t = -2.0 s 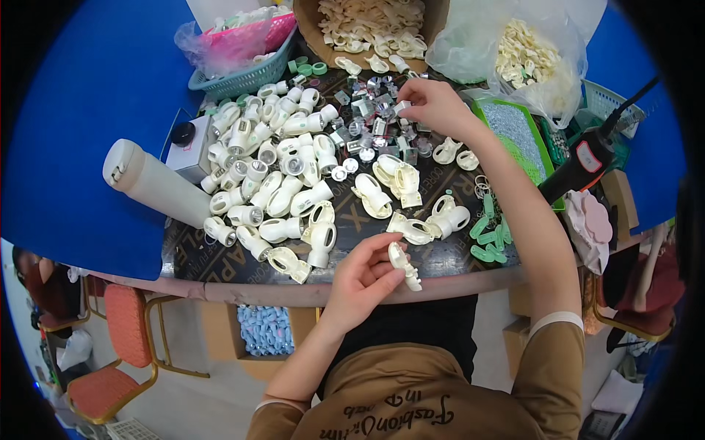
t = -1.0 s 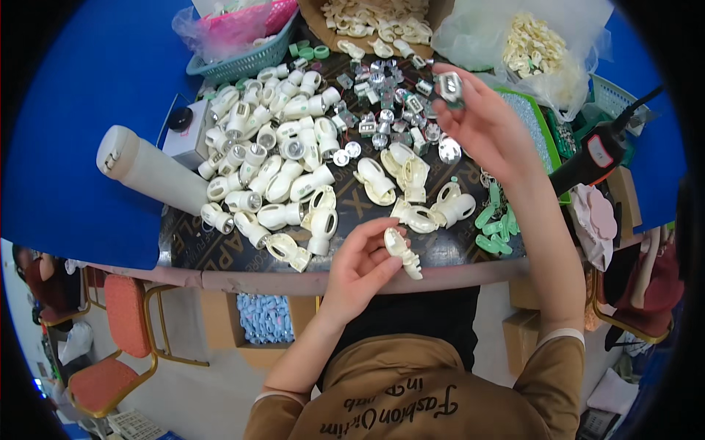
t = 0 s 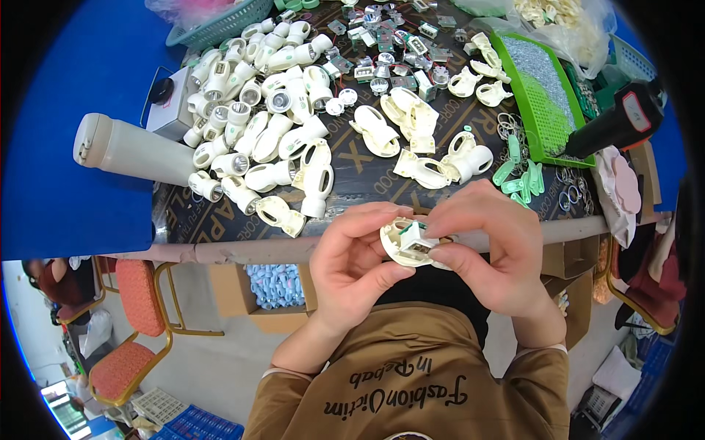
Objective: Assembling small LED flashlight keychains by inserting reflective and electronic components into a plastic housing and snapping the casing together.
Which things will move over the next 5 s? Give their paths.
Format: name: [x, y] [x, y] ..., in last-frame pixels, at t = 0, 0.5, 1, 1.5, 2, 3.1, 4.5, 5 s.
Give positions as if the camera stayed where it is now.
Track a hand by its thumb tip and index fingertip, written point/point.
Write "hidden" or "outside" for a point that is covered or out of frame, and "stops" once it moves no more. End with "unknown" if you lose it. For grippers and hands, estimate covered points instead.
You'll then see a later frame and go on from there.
cream flashlight housing half (base): [405, 244] [408, 245] [422, 249] [419, 262] [400, 243] [404, 230] [397, 226] [397, 226]
LED battery module with wired reflector: [416, 242] [417, 243] [425, 243] [418, 258] [398, 254] [411, 234] [399, 236] [398, 236]
left hand: [409, 272]/[390, 214] [414, 270]/[394, 216] [418, 265]/[412, 221] [414, 278]/[405, 235] [404, 242]/[422, 224] [409, 230]/[412, 228] [410, 242]/[398, 209] [413, 243]/[401, 209]
right hand: [438, 251]/[435, 234] [433, 252]/[430, 235] [426, 258]/[431, 231] [429, 267]/[437, 243] [477, 216]/[480, 185] [445, 228]/[446, 219] [427, 222]/[428, 217] [430, 214]/[429, 209]

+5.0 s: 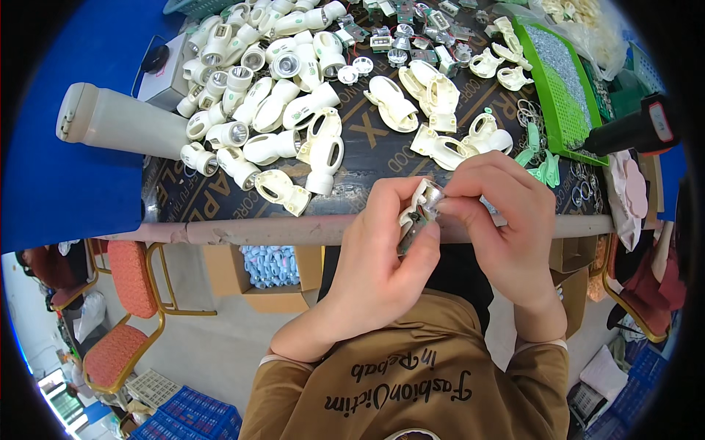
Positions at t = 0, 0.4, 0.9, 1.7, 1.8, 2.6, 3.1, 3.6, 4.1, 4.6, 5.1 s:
cream flashlight housing half (base): [415, 209] [414, 230] [416, 229] [416, 230] [412, 229] [417, 225] [431, 263] [427, 264] [423, 255] [426, 198] [427, 184]
LED battery module with wired reflector: [418, 220] [416, 237] [416, 241] [416, 244] [414, 243] [423, 232] [439, 262] [439, 265] [431, 254] [426, 192] [424, 178]
left hand: [432, 229]/[420, 190] [423, 246]/[428, 207] [429, 250]/[429, 213] [432, 253]/[423, 205] [429, 247]/[419, 204] [422, 227]/[427, 205] [420, 234]/[431, 189] [415, 231]/[441, 182] [402, 228]/[436, 182] [401, 207]/[401, 169] [402, 204]/[395, 173]
right hand: [454, 198]/[455, 193] [441, 237]/[461, 217] [446, 235]/[450, 225] [448, 232]/[452, 221] [445, 232]/[449, 221] [442, 227]/[456, 211] [445, 224]/[454, 194] [443, 228]/[453, 196] [464, 208]/[471, 197] [470, 265]/[476, 261] [507, 202]/[510, 195]

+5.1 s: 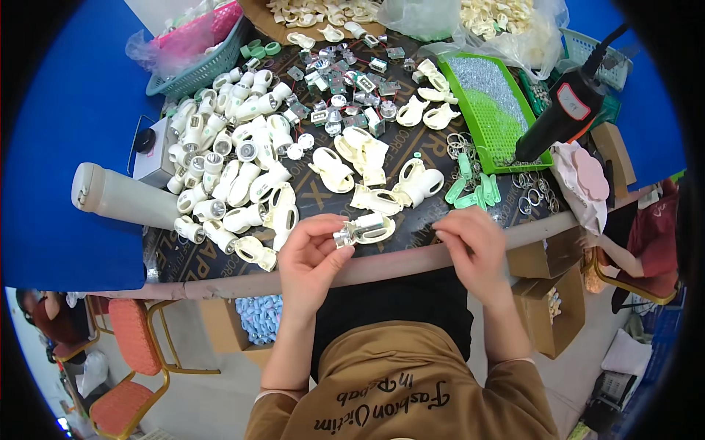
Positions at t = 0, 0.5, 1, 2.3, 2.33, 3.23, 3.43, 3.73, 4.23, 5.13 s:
tiny green switch button: [418, 155] [418, 155] [418, 155] [418, 155] [418, 155] [415, 154] [419, 154] [406, 178] [362, 235] [363, 235]
left hand: [349, 251]/[338, 227] [357, 255]/[346, 232] [357, 257]/[349, 234] [356, 255]/[346, 233] [356, 256]/[345, 233] [353, 256]/[344, 232] [355, 255]/[345, 232] [358, 253]/[346, 231] [361, 253]/[350, 232] [363, 254]/[350, 236]
right hand: [444, 231]/[445, 225] [435, 123]/[431, 114] [427, 117]/[414, 109] [503, 184]/[500, 176] [508, 186]/[505, 179] [426, 157]/[421, 152] [428, 150]/[426, 148] [425, 185]/[417, 175] [383, 236]/[380, 230] [381, 238]/[382, 233]

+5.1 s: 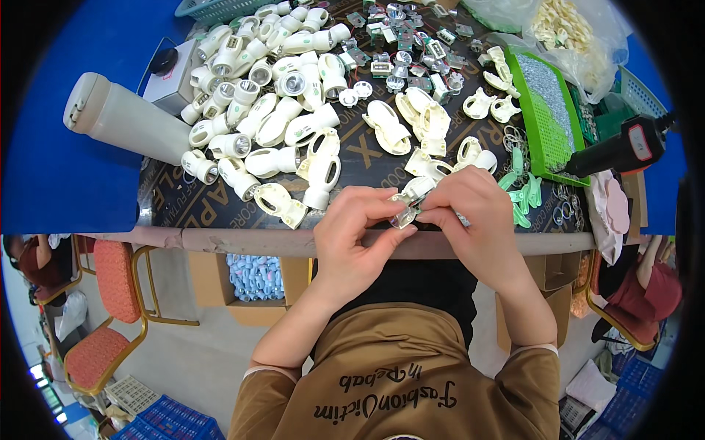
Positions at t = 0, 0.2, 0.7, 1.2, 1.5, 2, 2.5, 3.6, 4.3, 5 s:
cream flashlight housing half (base): [412, 198] [412, 199] [413, 194] [417, 203] [413, 204] [415, 200] [417, 205] [433, 229] [430, 236] [418, 269]
cream flashlight housing half (cover): [481, 164] [481, 164] [481, 164] [481, 164] [481, 164] [481, 164] [483, 166] [440, 221] [438, 231] [425, 264]
left hand: [407, 227]/[399, 205] [406, 229]/[398, 207] [402, 225]/[393, 202] [399, 226]/[390, 202] [396, 228]/[388, 201] [396, 225]/[388, 199] [395, 228]/[387, 199] [417, 251]/[395, 198] [422, 255]/[409, 219] [427, 261]/[435, 237]
right hand: [432, 214]/[435, 209] [432, 219]/[437, 212] [437, 226]/[429, 202] [513, 125]/[508, 98] [485, 122]/[469, 98] [494, 116]/[487, 92] [499, 173]/[488, 155] [464, 226]/[457, 209] [450, 238]/[440, 210] [450, 254]/[443, 233]

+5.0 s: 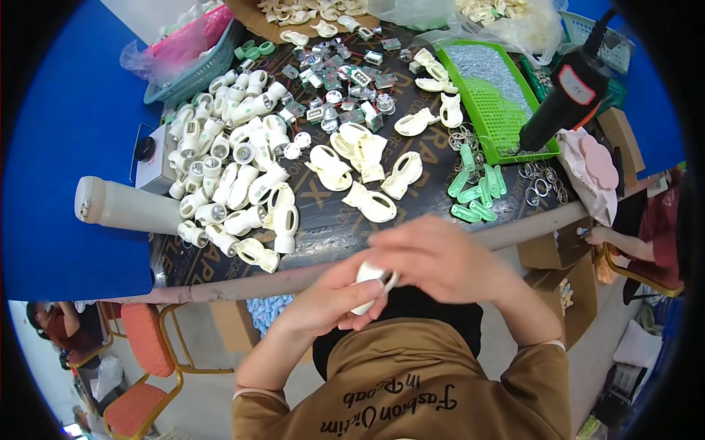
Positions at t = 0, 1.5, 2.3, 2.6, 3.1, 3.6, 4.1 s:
cream flashlight housing half (base): [374, 288] [345, 249] [346, 239] [347, 239] [349, 240] [342, 243] [342, 244]
cream flashlight housing half (cover): [369, 284] [341, 246] [343, 236] [344, 237] [346, 237] [342, 251] [342, 252]
metal keyring with chain: hidden [460, 206] [409, 224] [408, 226] [410, 234] [391, 256] [381, 259]
left hand: [375, 281]/[393, 255] [366, 254]/[363, 226] [376, 247]/[357, 213] [378, 250]/[360, 213] [374, 247]/[364, 215] [377, 258]/[351, 222] [375, 261]/[349, 223]
right hand: [405, 268]/[385, 252] [479, 193]/[470, 196] [437, 198]/[420, 206] [436, 204]/[418, 206] [434, 211]/[418, 214] [388, 266]/[389, 251] [394, 264]/[384, 251]

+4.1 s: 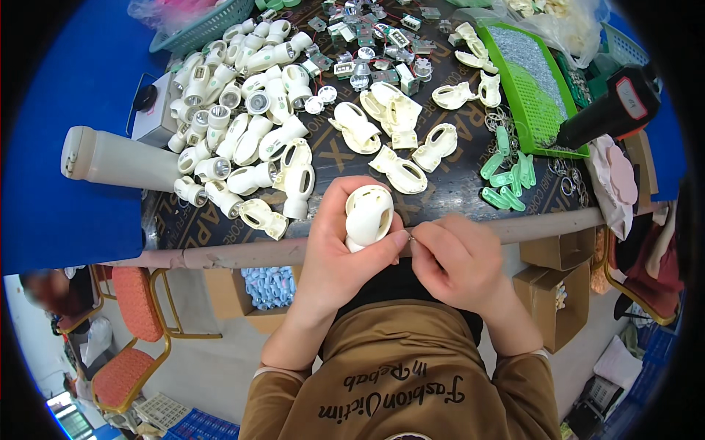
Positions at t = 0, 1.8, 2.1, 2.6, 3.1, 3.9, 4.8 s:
cream flashlight housing half (base): [369, 214] [387, 242] [388, 247] [387, 247] [387, 255] [413, 242] [418, 236]
cream flashlight housing half (cover): [367, 223] [390, 250] [393, 257] [391, 257] [384, 252] [413, 256] [419, 229]
metal keyring with chain: [411, 236] [449, 249] [455, 247] [454, 256] [426, 243] hidden [450, 264]
left hand: [404, 238]/[380, 192] [395, 261]/[394, 219] [411, 270]/[392, 217] [405, 270]/[390, 221] [377, 244]/[400, 226] [400, 263]/[395, 220] [397, 258]/[398, 197]
right hand: [422, 244]/[418, 228] [436, 247]/[441, 243] [439, 251]/[448, 249] [438, 258]/[449, 257] [430, 247]/[430, 236] [418, 274]/[422, 224] [446, 209]/[411, 222]

